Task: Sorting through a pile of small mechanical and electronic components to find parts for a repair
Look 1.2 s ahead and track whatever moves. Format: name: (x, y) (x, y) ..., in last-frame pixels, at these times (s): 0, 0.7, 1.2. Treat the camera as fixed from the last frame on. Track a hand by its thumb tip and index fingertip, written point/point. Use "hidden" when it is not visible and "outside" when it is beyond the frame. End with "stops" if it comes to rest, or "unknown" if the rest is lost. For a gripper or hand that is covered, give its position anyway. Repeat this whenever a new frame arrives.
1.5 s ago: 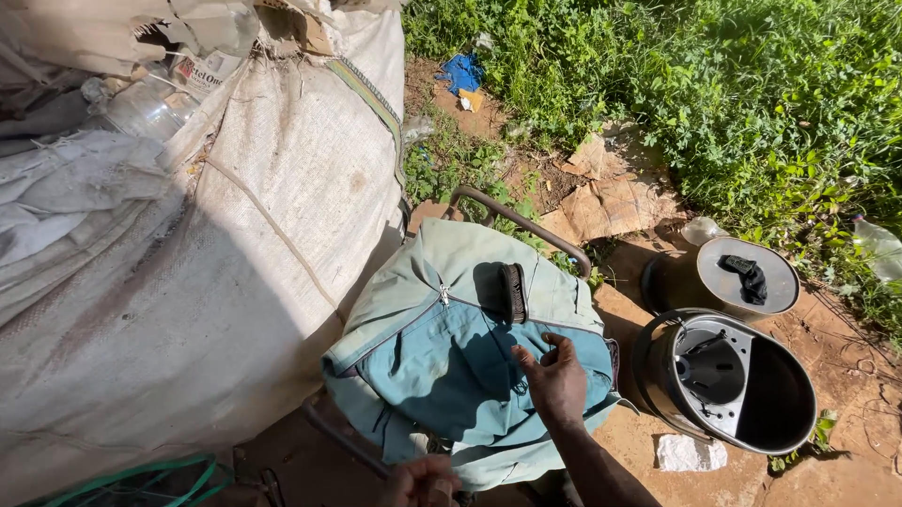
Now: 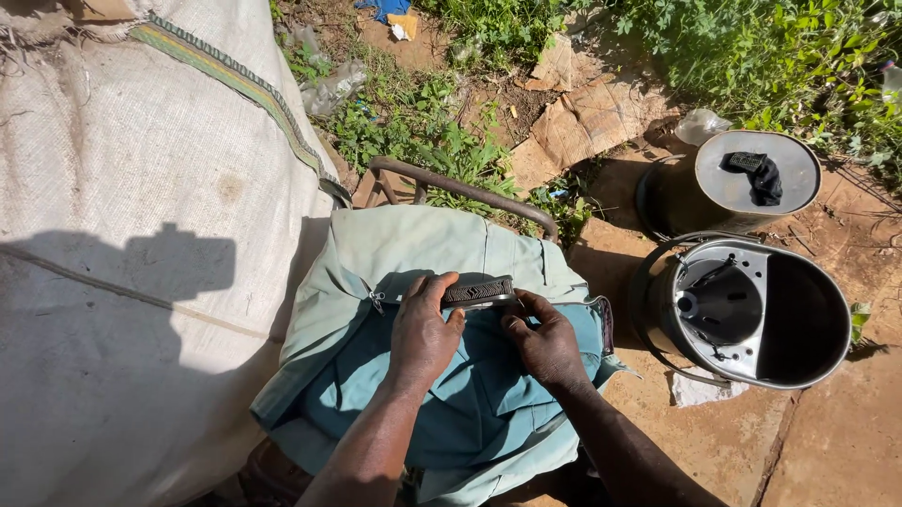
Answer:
dark bristle brush: (475, 293) (448, 276) (444, 274)
left hand: (460, 312)/(455, 275) (428, 295)/(429, 262) (434, 301)/(415, 255)
right hand: (509, 318)/(513, 291) (530, 375)/(535, 345) (519, 392)/(527, 359)

